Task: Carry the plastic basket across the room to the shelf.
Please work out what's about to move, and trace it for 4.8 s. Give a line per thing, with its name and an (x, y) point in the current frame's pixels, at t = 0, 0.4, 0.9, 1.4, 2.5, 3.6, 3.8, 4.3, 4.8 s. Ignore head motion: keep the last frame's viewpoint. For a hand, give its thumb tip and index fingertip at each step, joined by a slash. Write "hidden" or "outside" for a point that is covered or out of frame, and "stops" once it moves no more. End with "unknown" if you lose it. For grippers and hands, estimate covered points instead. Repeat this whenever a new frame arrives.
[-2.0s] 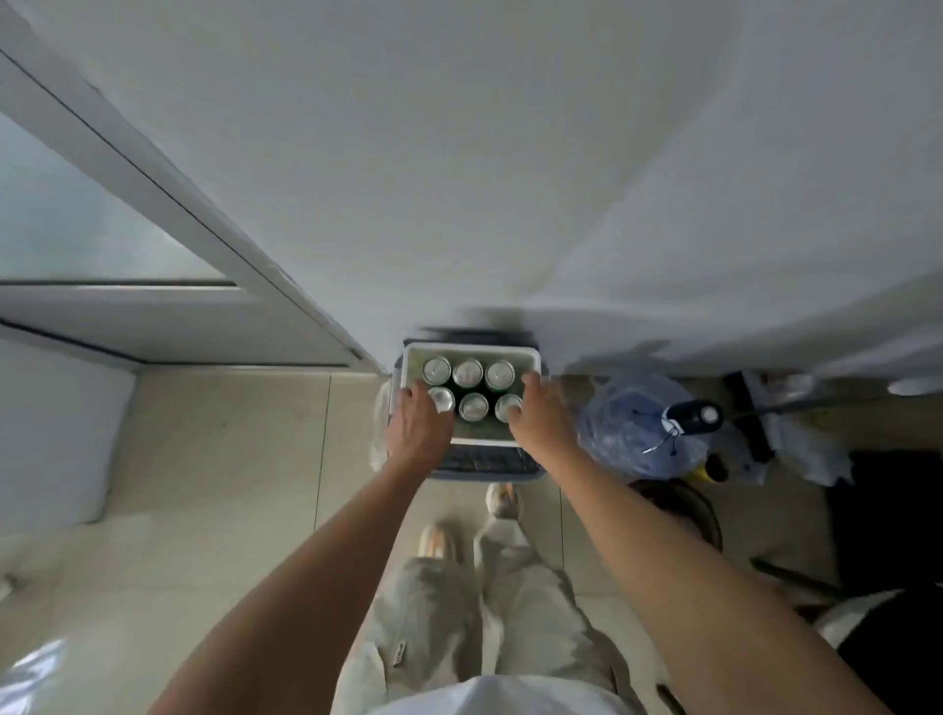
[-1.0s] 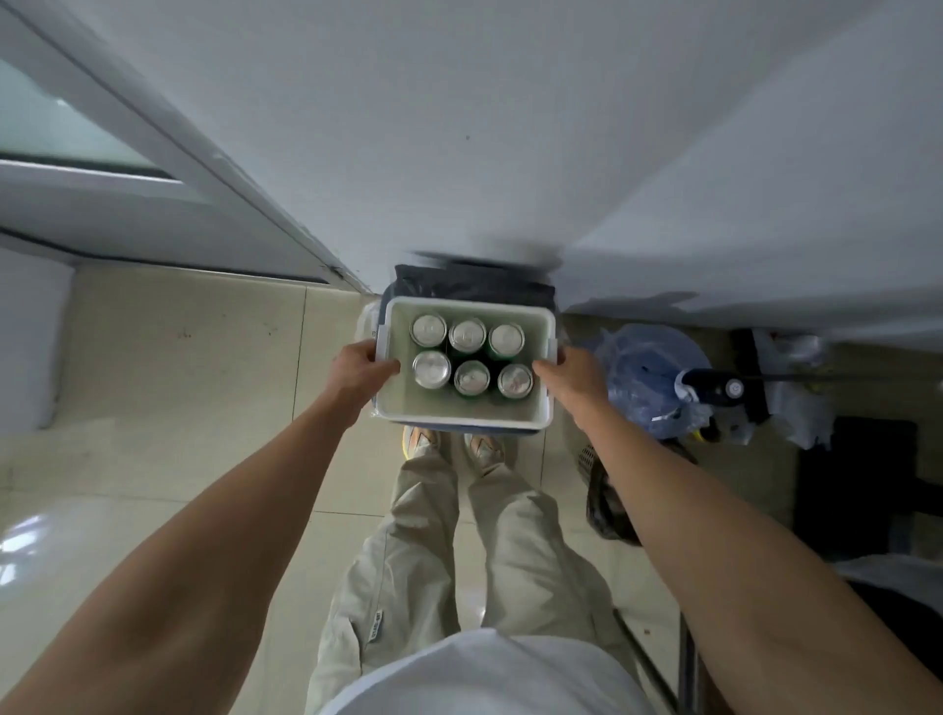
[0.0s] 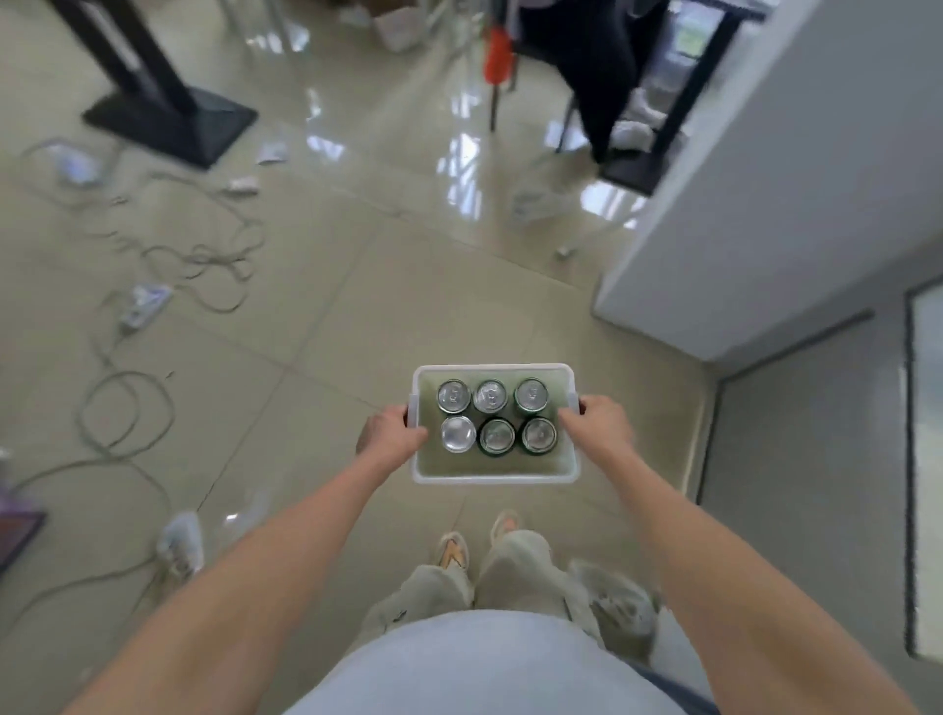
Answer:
white plastic basket: (494, 425) (339, 347) (205, 285) (101, 207) outside outside outside outside outside
green soda can: (458, 433) (309, 367) (177, 308) (74, 223) outside outside outside outside outside
green soda can: (530, 397) (352, 302) (200, 239) (86, 162) outside outside outside outside outside
green soda can: (452, 397) (287, 337) (147, 285) (42, 208) outside outside outside outside outside
green soda can: (538, 435) (381, 335) (242, 266) (134, 187) outside outside outside outside outside
green soda can: (497, 436) (345, 354) (210, 289) (105, 205) outside outside outside outside outside
green soda can: (489, 397) (318, 320) (174, 263) (65, 185) outside outside outside outside outside
left hand: (423, 433)/(422, 431) (272, 386)/(266, 388) (145, 332)/(145, 334) (48, 246)/(47, 251) outside outside outside outside outside
right hand: (564, 417)/(572, 431) (393, 308)/(397, 313) (242, 232)/(249, 241) (128, 153)/(138, 165) outside outside outside outside outside

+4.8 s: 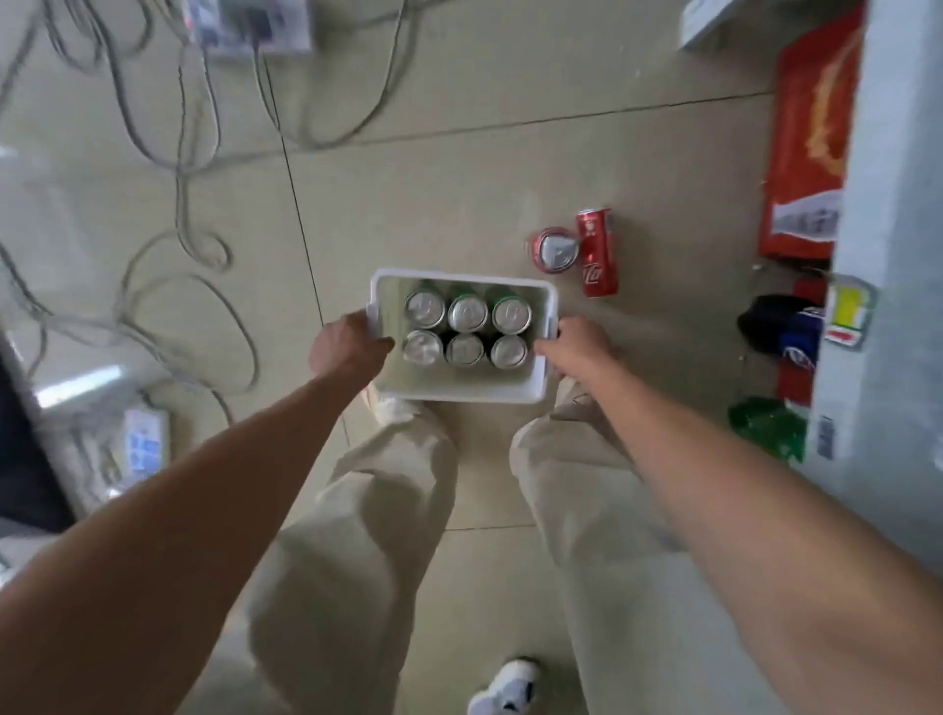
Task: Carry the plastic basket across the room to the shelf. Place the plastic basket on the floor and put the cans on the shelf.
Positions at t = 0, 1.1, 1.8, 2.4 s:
green soda can: (423, 346) (441, 361) hidden hidden
green soda can: (424, 307) (449, 332) stops
green soda can: (467, 311) (484, 329) stops
left hand: (389, 345)/(380, 337) (449, 389)/(426, 370) unknown
right hand: (538, 351)/(550, 361) (532, 315)/(516, 299) unknown

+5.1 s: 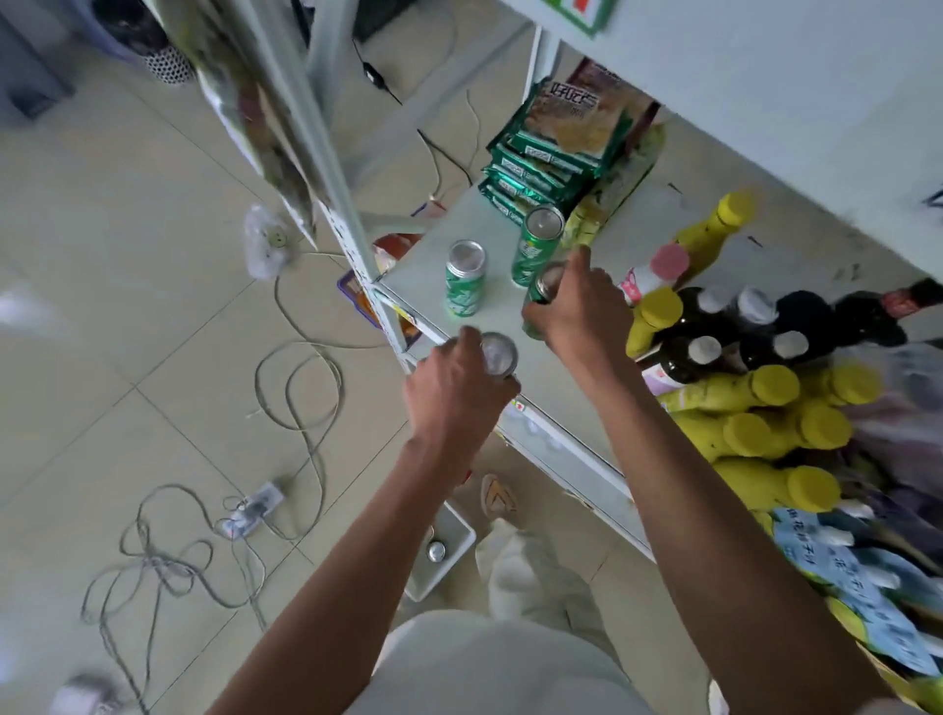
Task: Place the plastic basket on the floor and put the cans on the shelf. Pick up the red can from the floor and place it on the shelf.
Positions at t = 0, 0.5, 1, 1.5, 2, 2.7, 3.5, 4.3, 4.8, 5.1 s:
green soda can: (495, 358) (526, 326) (541, 320) stops
green soda can: (544, 299) (558, 285) hidden hidden hidden (559, 283) stops
green soda can: (436, 551) (436, 551) (436, 551) (429, 559) (433, 550) (466, 340) (477, 334) stops
green soda can: (419, 530) (419, 530) (419, 530) (422, 534) (449, 509) (564, 361) (565, 347) stops
red, white and blue can: (425, 486) (425, 486) (425, 486) (425, 486) (425, 486) (425, 486) hidden (424, 490) (415, 449) (444, 243)
left hand: (511, 379)/(480, 345) (535, 345)/(497, 311) (416, 574)/(403, 571) (432, 554)/(423, 554) (438, 562)/(418, 552) (487, 365)/(450, 330) (436, 457)/(415, 443) (415, 543)/(414, 541) (361, 493)/(363, 492) unknown
right hand: (530, 308)/(573, 265) (559, 316)/(584, 269) (431, 506)/(435, 497) (413, 546)/(421, 519) (434, 517)/(457, 494) (555, 374)/(593, 355) (509, 478)/(532, 468) (418, 505)/(415, 488) (378, 474)/(403, 432) (413, 271)/(444, 206)

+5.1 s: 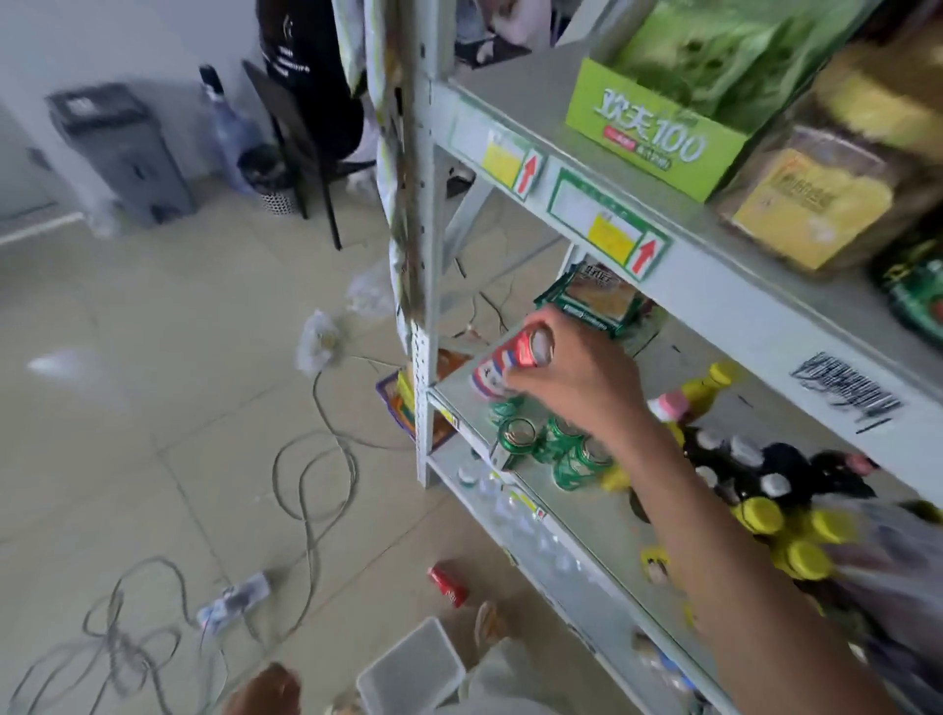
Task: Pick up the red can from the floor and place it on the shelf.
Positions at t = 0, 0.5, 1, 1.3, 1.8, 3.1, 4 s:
red, white and blue can: (511, 363) (521, 306) (513, 334) (510, 343) (514, 352) stops
slim red cola can: (448, 584) (448, 584) (448, 584) (448, 584) (448, 584) (484, 488) (607, 499)
right hand: (504, 377)/(528, 340) (519, 301)/(534, 270) (494, 333)/(519, 306) (497, 348)/(517, 319) (435, 468)/(445, 464) (466, 489)/(499, 459) (590, 496)/(641, 471)

